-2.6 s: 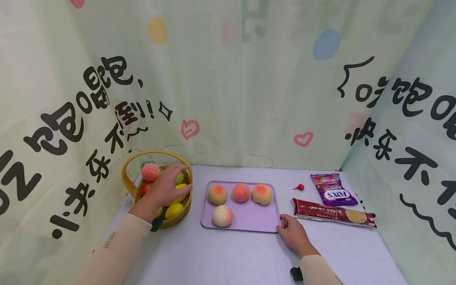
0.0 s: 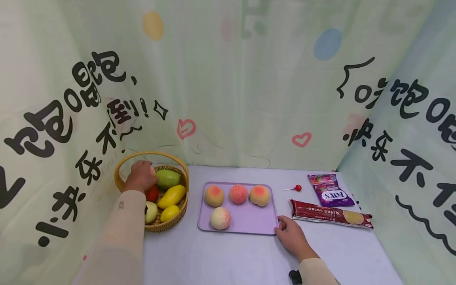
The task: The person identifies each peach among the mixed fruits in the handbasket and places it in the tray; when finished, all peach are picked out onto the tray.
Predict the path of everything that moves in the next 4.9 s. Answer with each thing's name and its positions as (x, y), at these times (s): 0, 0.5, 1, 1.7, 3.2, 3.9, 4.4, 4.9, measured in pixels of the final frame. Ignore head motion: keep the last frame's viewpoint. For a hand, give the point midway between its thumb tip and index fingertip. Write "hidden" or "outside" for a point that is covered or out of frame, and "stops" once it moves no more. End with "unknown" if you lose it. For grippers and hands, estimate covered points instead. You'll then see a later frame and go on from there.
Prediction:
pink and cream speckled peach: (148, 171) (148, 171) (148, 172) (151, 172) (180, 183) (211, 194) (234, 203) (243, 207)
left hand: (162, 170) (161, 170) (160, 171) (164, 170) (193, 181) (224, 192) (244, 201) (253, 205)

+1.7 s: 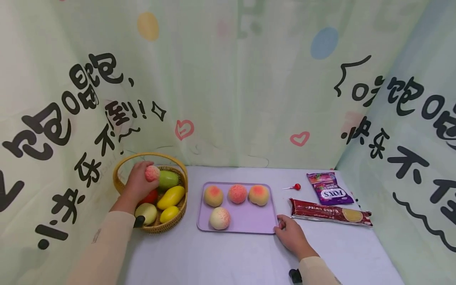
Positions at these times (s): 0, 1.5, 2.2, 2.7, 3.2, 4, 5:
pink and cream speckled peach: (150, 173) (179, 184) (209, 194) (232, 203) (241, 206) (247, 210) (249, 215)
left hand: (163, 170) (192, 181) (223, 192) (243, 200) (253, 204) (257, 207) (260, 214)

